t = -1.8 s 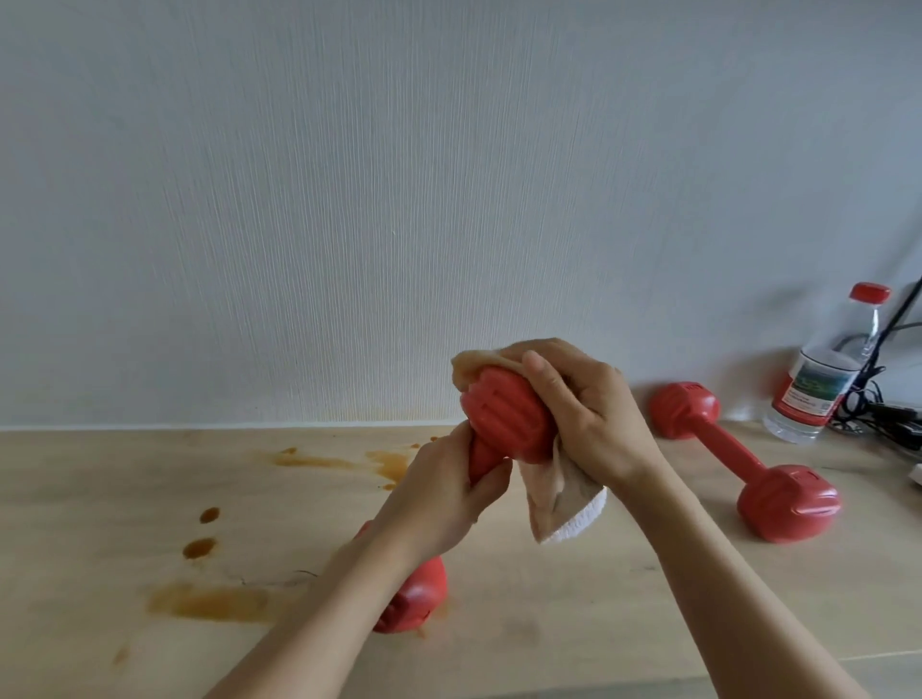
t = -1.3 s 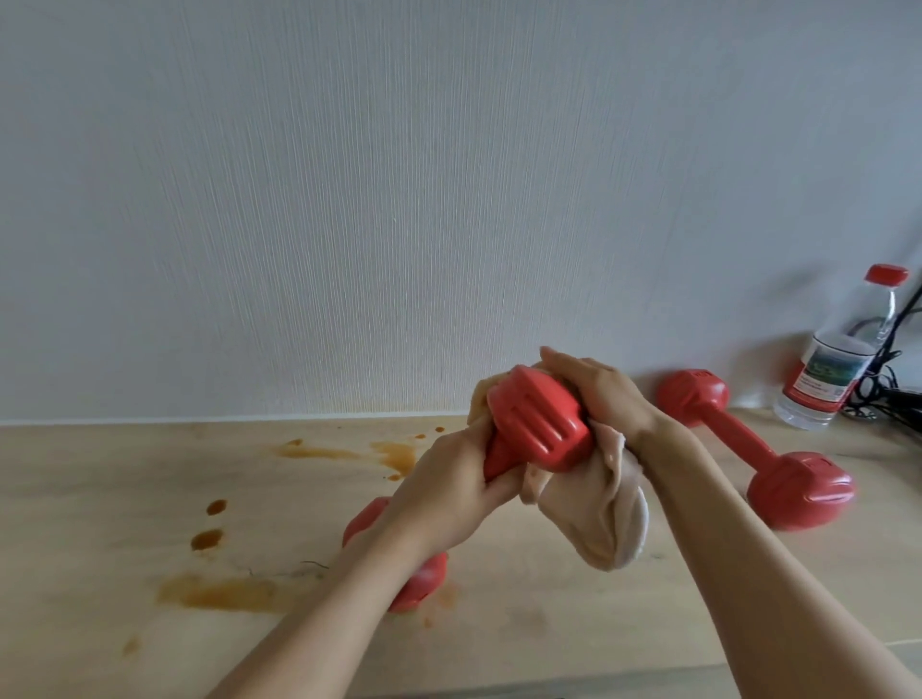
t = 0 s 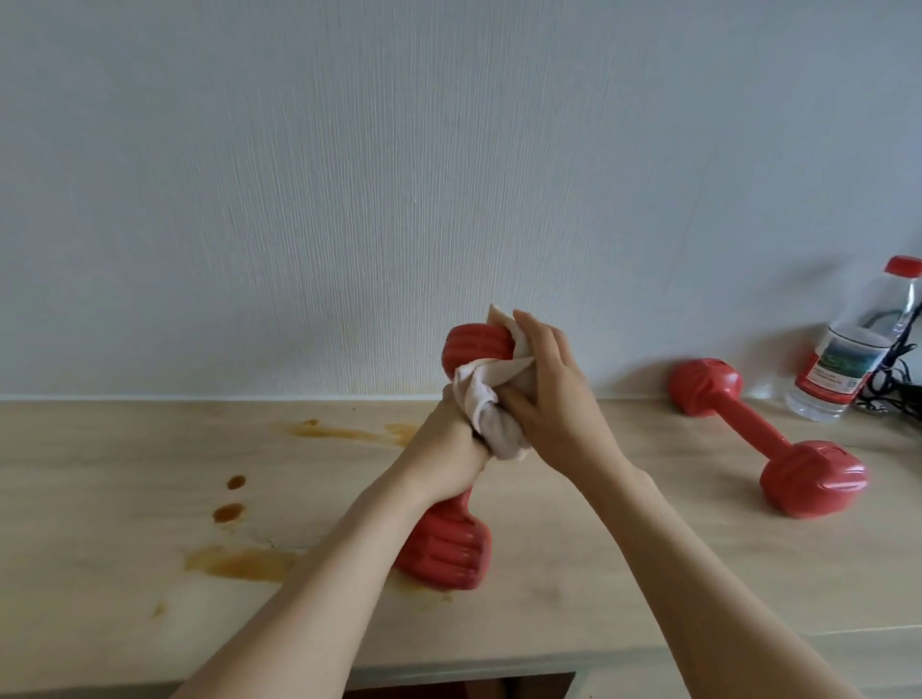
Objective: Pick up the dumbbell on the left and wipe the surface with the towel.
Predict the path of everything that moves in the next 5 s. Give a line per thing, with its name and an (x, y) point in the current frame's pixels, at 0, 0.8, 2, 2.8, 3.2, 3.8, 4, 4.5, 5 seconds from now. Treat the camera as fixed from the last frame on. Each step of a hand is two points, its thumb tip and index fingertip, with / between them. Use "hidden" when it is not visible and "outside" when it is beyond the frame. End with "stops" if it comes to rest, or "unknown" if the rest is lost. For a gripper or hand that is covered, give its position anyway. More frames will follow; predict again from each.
red dumbbell: (460, 455) (469, 473) (474, 486) (480, 484) (488, 482) (470, 481) (461, 479) (476, 477) (495, 481)
small white towel: (494, 395) (486, 399) (523, 424) (498, 415) (550, 443) (505, 430) (491, 418) (511, 414) (553, 432)
left hand: (499, 428)/(501, 412) (505, 443)/(512, 438) (507, 481)/(515, 437) (514, 462)/(523, 453) (524, 478)/(519, 446) (500, 457)/(497, 431) (502, 463)/(502, 431) (514, 460)/(516, 431) (527, 474)/(529, 433)
right hand: (495, 380)/(514, 307) (483, 377)/(488, 318) (498, 400)/(514, 338) (479, 384)/(500, 343) (541, 375)/(526, 358) (466, 385)/(507, 344) (454, 403)/(486, 330) (478, 401)/(505, 333) (517, 417)/(540, 352)

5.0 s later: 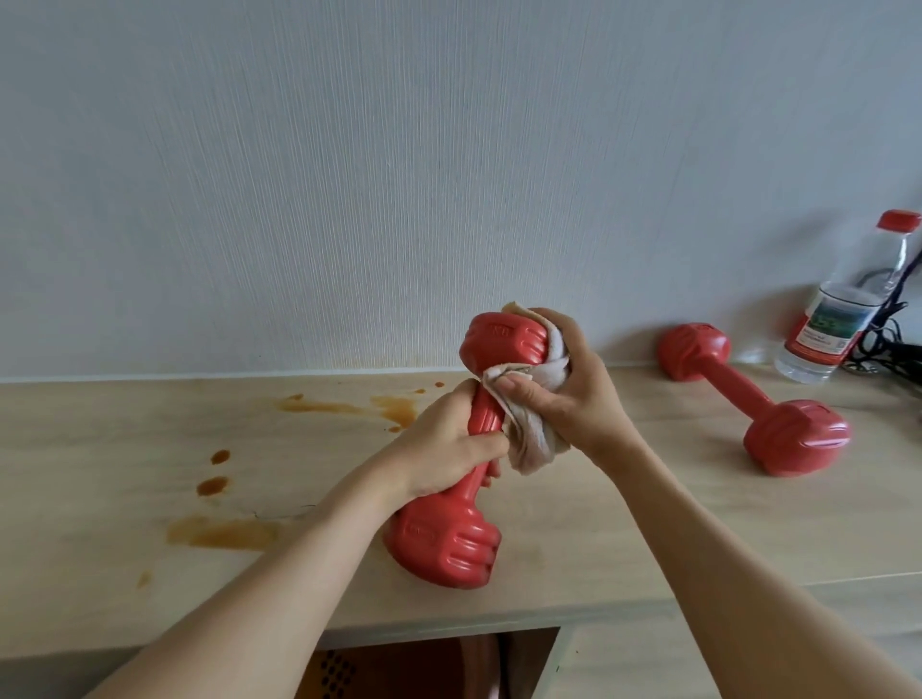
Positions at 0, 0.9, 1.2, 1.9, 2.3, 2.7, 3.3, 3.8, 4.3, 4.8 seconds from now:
red dumbbell: (475, 447) (467, 432) (472, 430) (475, 438) (475, 422) (470, 418) (463, 429) (466, 441) (464, 446) (465, 448)
small white towel: (532, 396) (518, 371) (522, 358) (522, 375) (520, 354) (516, 355) (512, 351) (518, 390) (557, 370) (552, 394)
left hand: (507, 439)/(509, 399) (500, 431)/(492, 407) (512, 425)/(501, 401) (506, 440)/(518, 391) (519, 412)/(473, 394) (515, 416)/(489, 378) (510, 417)/(494, 384) (500, 437)/(508, 386) (515, 413)/(500, 410) (512, 397)/(506, 422)
right hand: (494, 382)/(520, 317) (478, 361)/(511, 290) (472, 358)/(513, 288) (483, 365)/(515, 295) (467, 352)/(524, 282) (459, 351)/(523, 275) (456, 363)/(508, 289) (494, 369)/(507, 305) (568, 329)/(542, 326) (557, 314)/(519, 360)

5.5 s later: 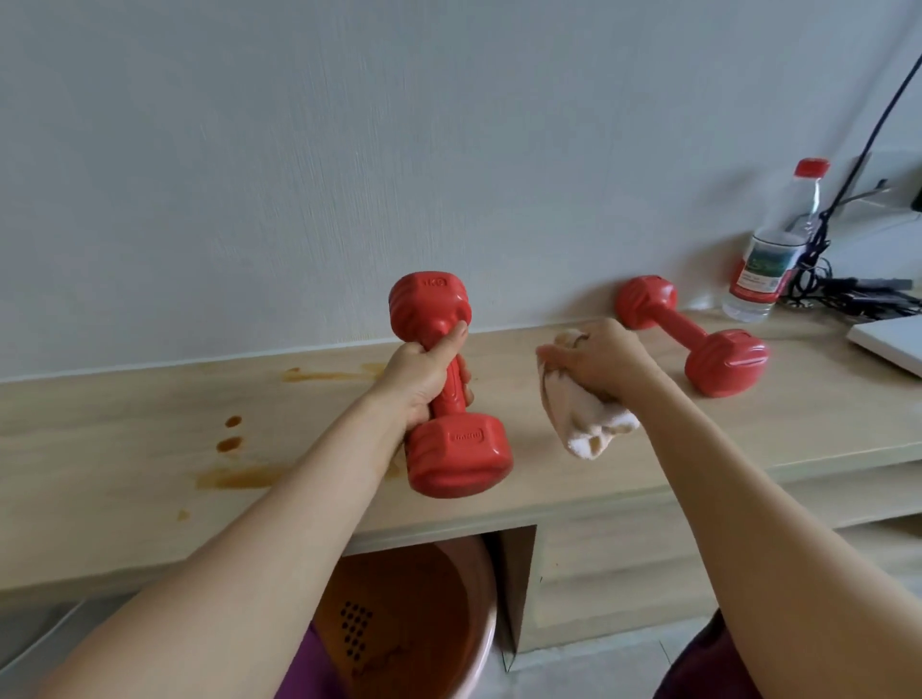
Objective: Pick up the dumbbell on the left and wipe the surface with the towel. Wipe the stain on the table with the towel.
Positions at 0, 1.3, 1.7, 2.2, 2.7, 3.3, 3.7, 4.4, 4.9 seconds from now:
red dumbbell: (447, 385) (614, 344) (617, 341) stops
small white towel: (581, 404) (717, 395) (714, 382) (538, 430) (430, 449) (464, 385) (447, 381) (351, 360) (288, 377)
left hand: (470, 324)/(461, 350) (645, 351)/(636, 351) (637, 337)/(633, 346) (475, 390)/(467, 377) (412, 404)/(421, 396) (492, 370)/(469, 348) (471, 378)/(451, 349) (376, 352)/(353, 347) (312, 359)/(275, 355)
right hand: (536, 347)/(558, 368) (686, 332)/(703, 331) (689, 316)/(712, 311) (510, 381)/(540, 371) (425, 434)/(423, 428) (511, 387)/(505, 393) (501, 383)/(505, 395) (505, 391)/(504, 388) (496, 387)/(505, 387)

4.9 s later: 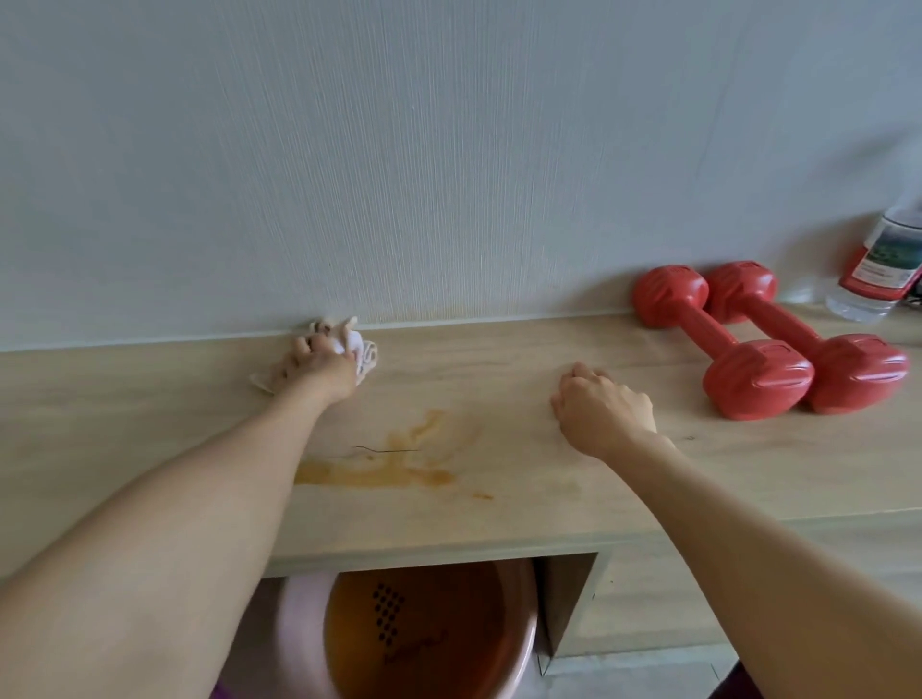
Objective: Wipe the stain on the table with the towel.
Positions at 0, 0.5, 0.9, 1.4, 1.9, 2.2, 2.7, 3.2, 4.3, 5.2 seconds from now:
small white towel: (329, 357) (466, 384) (474, 418) (540, 464) (446, 473) (362, 475) (315, 347) (217, 367) (343, 484) (432, 673)
left hand: (355, 340)/(315, 333) (470, 385)/(459, 351) (483, 423)/(479, 382) (558, 475)/(544, 435) (449, 483)/(440, 431) (381, 475)/(371, 431) (324, 354)/(306, 330) (230, 363)/(197, 347) (375, 495)/(351, 451) (445, 688)/(451, 630)
right hand: (560, 385)/(567, 385) (560, 390)/(565, 389) (562, 388)/(565, 384) (583, 403)/(574, 407) (517, 437)/(491, 401) (461, 419)/(435, 386) (426, 390)/(415, 393) (422, 396)/(416, 393) (458, 417)/(458, 421) (490, 616)/(438, 610)

